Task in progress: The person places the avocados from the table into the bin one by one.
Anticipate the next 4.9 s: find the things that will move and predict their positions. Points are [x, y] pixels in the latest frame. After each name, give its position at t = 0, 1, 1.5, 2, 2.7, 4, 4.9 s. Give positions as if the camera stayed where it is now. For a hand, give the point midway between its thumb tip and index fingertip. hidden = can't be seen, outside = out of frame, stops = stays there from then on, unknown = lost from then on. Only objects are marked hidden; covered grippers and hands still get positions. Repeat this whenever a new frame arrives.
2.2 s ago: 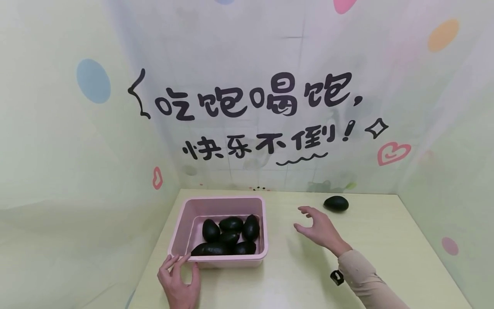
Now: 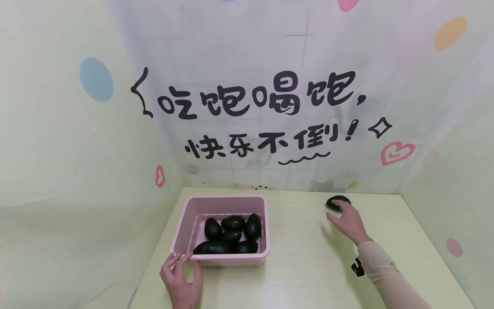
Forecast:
right hand: [323, 207] [335, 202] [334, 204] [332, 208] [329, 207] [330, 203] [321, 199]

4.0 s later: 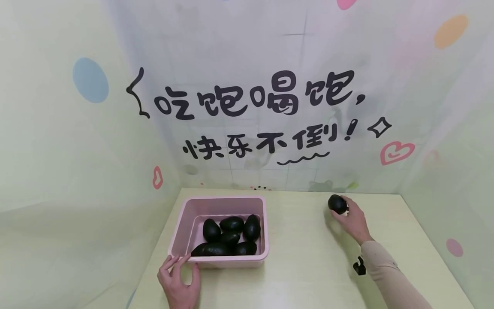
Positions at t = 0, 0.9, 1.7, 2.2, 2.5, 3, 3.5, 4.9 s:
dark green avocado: [337, 204] [329, 200] [325, 198] [321, 197] [320, 197] [314, 196] [308, 196] [289, 200]
right hand: [329, 203] [320, 199] [316, 198] [313, 197] [311, 197] [306, 196] [300, 196] [280, 201]

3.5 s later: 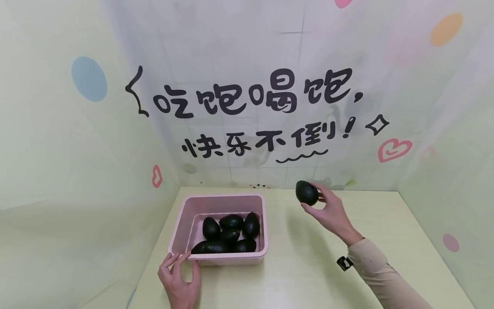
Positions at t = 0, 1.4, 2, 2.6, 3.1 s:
dark green avocado: [307, 193] [288, 198] [276, 202] [268, 204] [259, 207]
right hand: [298, 193] [280, 198] [269, 202] [260, 206] [251, 209]

